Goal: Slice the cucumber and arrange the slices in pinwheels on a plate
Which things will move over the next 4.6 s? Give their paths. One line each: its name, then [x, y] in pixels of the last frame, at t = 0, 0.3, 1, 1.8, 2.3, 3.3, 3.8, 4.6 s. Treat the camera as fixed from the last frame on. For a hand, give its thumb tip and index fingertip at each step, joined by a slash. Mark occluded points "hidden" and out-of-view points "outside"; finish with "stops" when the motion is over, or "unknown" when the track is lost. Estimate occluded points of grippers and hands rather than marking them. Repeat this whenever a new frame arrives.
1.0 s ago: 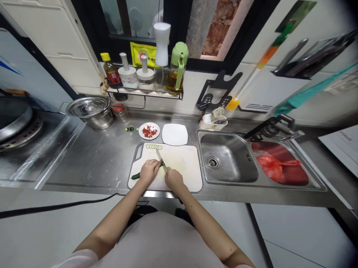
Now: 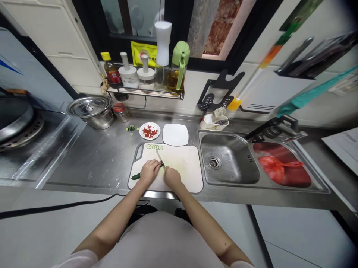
kitchen knife with black handle: [163, 165] [164, 166] [177, 171] [177, 174] [177, 172] [180, 169] stops
round cucumber slice: hidden hidden [171, 163] [169, 163] [163, 149] stops
thin cucumber slice: hidden hidden [164, 164] [164, 164] [164, 164] [166, 159] [164, 154] [133, 132]
left hand: [160, 164]/[162, 164] [160, 164]/[161, 164] [157, 157]/[159, 155] [168, 163]/[168, 161] [161, 148]/[162, 147] [167, 161]/[167, 157] [161, 159]/[164, 157] [134, 132]/[132, 127]
right hand: [168, 173]/[166, 171] [169, 173]/[166, 172] [184, 175]/[181, 167] [183, 177]/[180, 169] [184, 177]/[181, 168] [185, 175]/[183, 167] [183, 173]/[181, 167] [186, 175]/[183, 168]

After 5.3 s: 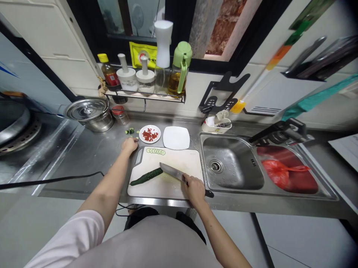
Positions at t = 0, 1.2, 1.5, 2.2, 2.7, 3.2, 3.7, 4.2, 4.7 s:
kitchen knife with black handle: [179, 175] [177, 174] [176, 174] [171, 174] [167, 173] [166, 175] [167, 178] [166, 176] [164, 171]
left hand: [137, 144]/[137, 140] [157, 175]/[159, 169] [157, 175]/[159, 170] [158, 174]/[161, 169] stops
right hand: [185, 180]/[184, 175] [183, 180]/[180, 176] [182, 181]/[179, 178] [177, 182]/[176, 182] [173, 182]/[172, 182] [172, 183]/[170, 183] [174, 188]/[172, 187] [172, 184]/[170, 183] [169, 179]/[166, 178]

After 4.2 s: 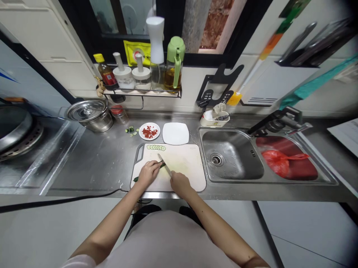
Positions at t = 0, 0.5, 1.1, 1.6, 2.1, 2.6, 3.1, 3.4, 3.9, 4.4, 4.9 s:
kitchen knife with black handle: [168, 170] [165, 166] [166, 168] [164, 166] [167, 169] [171, 172] [179, 169] [179, 171] [181, 169] [185, 167] [184, 165]
round cucumber slice: hidden hidden hidden hidden hidden hidden [172, 164] [172, 164] [173, 165] [166, 148] [166, 148]
left hand: [159, 167]/[163, 163] [159, 167]/[163, 163] [159, 167]/[163, 163] [159, 167]/[162, 163] [159, 166]/[163, 163] [163, 165]/[164, 157] [170, 169]/[171, 163] [171, 169]/[171, 167] [171, 164]/[172, 166] [162, 147]/[163, 149] [163, 145]/[163, 147]
right hand: [174, 177]/[172, 177] [170, 173]/[168, 172] [171, 174]/[169, 175] [170, 173]/[167, 173] [173, 177]/[170, 176] [177, 177]/[175, 177] [181, 176]/[180, 171] [181, 177]/[181, 172] [185, 175]/[184, 172] [189, 173]/[189, 169] [188, 172]/[188, 169]

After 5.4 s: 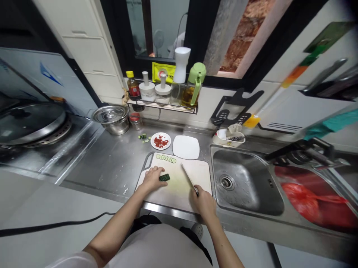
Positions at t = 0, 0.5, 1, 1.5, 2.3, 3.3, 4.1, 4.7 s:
kitchen knife with black handle: [191, 183] [188, 181] [193, 182] [192, 182] [195, 183] [194, 184] [192, 183] [176, 190]
dark green cucumber: [155, 180] [148, 174] [134, 156] stops
round cucumber slice: [173, 160] [173, 160] [173, 160] [173, 160] [173, 160] [173, 160] [166, 173] [164, 174]
left hand: [166, 183]/[164, 172] [155, 174]/[154, 166] [141, 154]/[138, 149] [142, 154]/[139, 148] [167, 163]/[167, 160] [172, 161]/[173, 161] [164, 172]/[165, 171] [160, 171]/[162, 170]
right hand: [194, 189]/[194, 187] [192, 188]/[193, 185] [195, 189]/[197, 188] [195, 189]/[196, 187] [197, 191]/[197, 192] [197, 192]/[197, 193] [196, 192]/[196, 193] [182, 197]/[181, 197]

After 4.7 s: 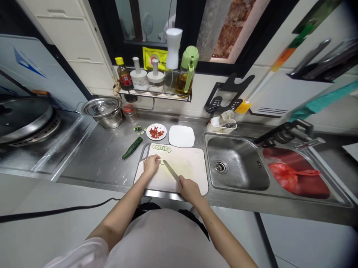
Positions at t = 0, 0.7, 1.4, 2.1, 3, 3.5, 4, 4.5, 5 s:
kitchen knife with black handle: [175, 176] [173, 175] [173, 173] [175, 175] [176, 177] [184, 175] [187, 173] stops
round cucumber slice: [162, 162] [162, 162] [162, 162] [163, 162] [163, 162] [163, 162] [154, 152] [153, 151] hidden
left hand: [158, 160]/[160, 159] [159, 159]/[160, 159] [160, 160]/[160, 159] [160, 160]/[160, 159] [159, 159]/[160, 160] [162, 161]/[162, 161] [152, 152]/[153, 150] [152, 152]/[152, 151] [163, 149]/[163, 147]
right hand: [181, 181]/[180, 182] [181, 182]/[179, 181] [180, 181]/[177, 179] [182, 182]/[179, 180] [183, 185]/[181, 183] [189, 182]/[188, 182] [192, 179]/[191, 181] stops

